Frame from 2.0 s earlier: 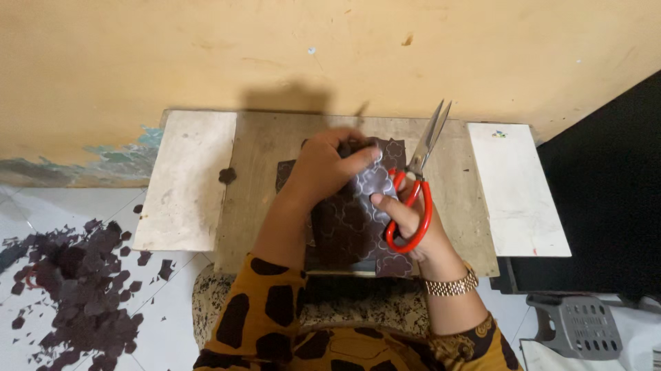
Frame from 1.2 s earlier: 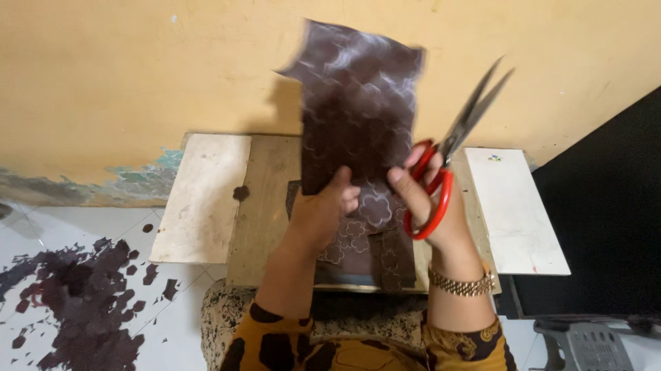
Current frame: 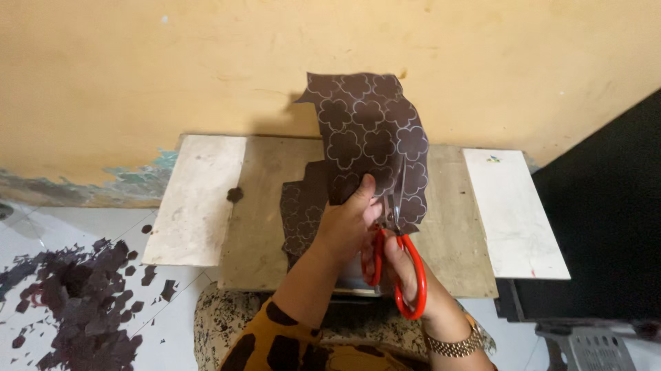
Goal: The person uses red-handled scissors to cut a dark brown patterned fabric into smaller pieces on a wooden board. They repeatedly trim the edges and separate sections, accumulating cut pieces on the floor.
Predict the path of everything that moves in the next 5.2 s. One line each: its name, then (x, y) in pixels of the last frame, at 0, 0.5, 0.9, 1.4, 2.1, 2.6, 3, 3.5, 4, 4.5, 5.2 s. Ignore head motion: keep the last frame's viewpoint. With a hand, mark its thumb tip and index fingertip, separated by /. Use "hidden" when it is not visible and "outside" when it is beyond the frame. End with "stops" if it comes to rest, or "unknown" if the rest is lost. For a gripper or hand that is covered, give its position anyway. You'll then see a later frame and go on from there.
brown flower-patterned fabric sheet: (370, 146) (374, 151) (372, 153) (367, 152) (363, 154) (378, 163) (362, 158) (370, 169) (366, 166) (376, 174) (374, 175)
left hand: (367, 176)/(388, 169) (364, 180)/(391, 194) (364, 179)/(384, 177) (361, 178)/(382, 173) (360, 179)/(382, 180) (372, 197)/(373, 205) (355, 175)/(360, 169) (360, 169)/(360, 156) (358, 168)/(358, 168) (354, 172)/(354, 167) (359, 178)/(362, 183)
right hand: (395, 236)/(365, 254) (398, 244)/(375, 243) (398, 245)/(382, 256) (394, 239)/(385, 257) (391, 237)/(385, 258) (404, 243)/(394, 261) (394, 244)/(394, 259) (384, 247)/(378, 265) (386, 247)/(383, 268) (388, 235)/(369, 266) (384, 242)/(371, 263)

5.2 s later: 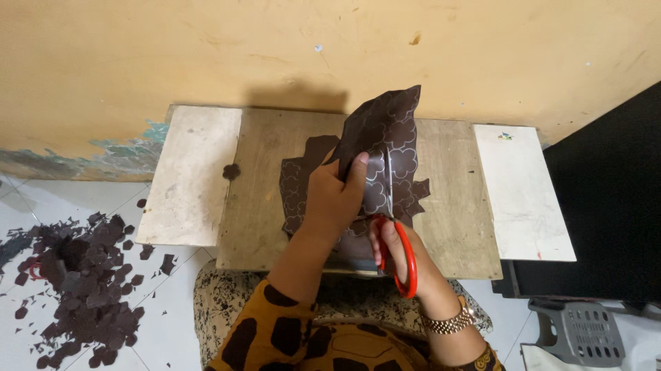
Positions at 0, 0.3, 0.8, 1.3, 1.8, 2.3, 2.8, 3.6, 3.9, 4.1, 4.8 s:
red-handled scissors: (390, 217) (394, 218) (397, 214) (395, 216) (400, 214) (400, 215) (401, 215) (403, 216) (401, 216) (401, 216) (410, 219)
brown flower-patterned fabric sheet: (380, 153) (379, 149) (375, 146) (374, 148) (383, 152) (379, 153) (383, 160) (384, 164) (381, 166) (379, 165) (383, 170)
left hand: (364, 156)/(366, 161) (364, 156)/(364, 167) (363, 155)/(365, 173) (361, 154)/(364, 163) (372, 164)/(374, 178) (368, 162)/(369, 161) (371, 168)/(371, 168) (374, 171)/(377, 169) (372, 174)/(376, 174) (372, 173)/(376, 170) (380, 178)/(377, 171)
right hand: (389, 223)/(373, 243) (392, 224)/(380, 247) (391, 220)/(380, 243) (388, 219)/(383, 244) (395, 218)/(387, 242) (393, 218)/(391, 243) (392, 220)/(388, 240) (397, 221)/(391, 243) (394, 224)/(392, 245) (394, 224)/(390, 243) (403, 227)/(385, 240)

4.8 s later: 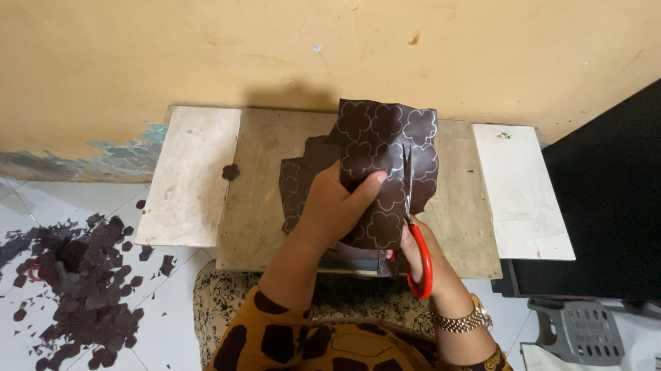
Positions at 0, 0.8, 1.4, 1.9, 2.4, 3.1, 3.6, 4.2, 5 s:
brown flower-patterned fabric sheet: (382, 170) (377, 172) (374, 171) (374, 171) (386, 176) (386, 177) (370, 187) (380, 193) (376, 194)
left hand: (380, 177)/(377, 170) (374, 178)/(373, 173) (373, 176)/(374, 169) (377, 175)/(377, 170) (388, 180)/(388, 175) (388, 180)/(390, 176) (379, 182)/(380, 168) (389, 184)/(391, 176) (384, 183)/(383, 174)
right hand: (403, 226)/(385, 239) (400, 228)/(380, 233) (403, 229)/(386, 239) (402, 224)/(384, 240) (401, 222)/(389, 232) (405, 227)/(386, 224) (401, 237)/(376, 217) (400, 237)/(381, 228) (395, 228)/(376, 229)

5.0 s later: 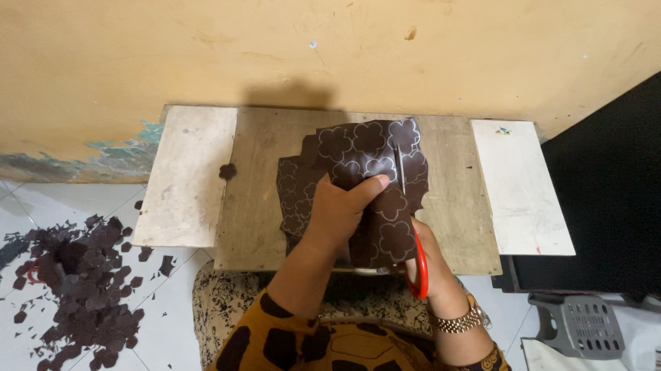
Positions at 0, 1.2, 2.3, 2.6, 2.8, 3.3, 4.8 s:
brown flower-patterned fabric sheet: (374, 192) (369, 194) (368, 197) (358, 204) (359, 200) (359, 216) (374, 220)
left hand: (381, 181)/(381, 171) (382, 185)/(383, 172) (370, 174)/(376, 175) (339, 167)/(359, 162) (365, 173)/(367, 170) (371, 177)/(375, 180) (384, 181)/(385, 175)
right hand: (394, 226)/(375, 227) (393, 220)/(370, 219) (404, 222)/(386, 236) (400, 231)/(398, 250) (388, 242)/(392, 249) (392, 248)/(381, 256) (386, 226)/(372, 226)

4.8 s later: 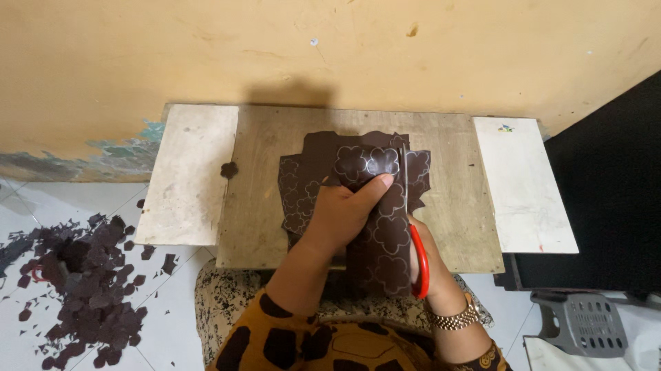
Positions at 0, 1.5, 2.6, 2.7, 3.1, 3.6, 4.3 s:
red-handled scissors: (408, 218) (409, 212) (400, 210) (399, 207) (419, 193) (447, 152) (384, 224)
brown flower-patterned fabric sheet: (376, 218) (380, 216) (370, 214) (368, 215) (357, 200) (383, 137) (349, 112)
narrow brown fabric strip: (417, 180) (420, 178) hidden hidden (440, 203) (435, 211) (430, 221)
left hand: (386, 178)/(387, 173) (387, 179)/(390, 185) (378, 181)/(381, 186) (377, 182)/(380, 183) (352, 172)/(356, 181) (367, 164)/(371, 164) (344, 140)/(346, 132)
right hand: (388, 224)/(374, 224) (392, 220)/(379, 222) (386, 216)/(373, 220) (387, 214)/(374, 217) (402, 197)/(374, 202) (395, 161)/(397, 145) (366, 239)/(363, 236)

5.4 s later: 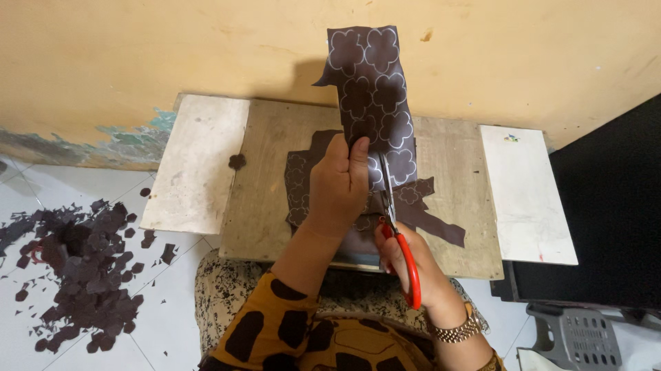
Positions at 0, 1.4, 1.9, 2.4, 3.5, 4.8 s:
brown flower-patterned fabric sheet: (373, 111) (380, 123) (381, 129) (387, 131) (377, 148) (373, 146)
left hand: (364, 141)/(360, 152) (366, 150)/(364, 134) (366, 155)/(364, 142) (372, 160)/(370, 139) (366, 151)/(367, 146) (360, 147)/(363, 136)

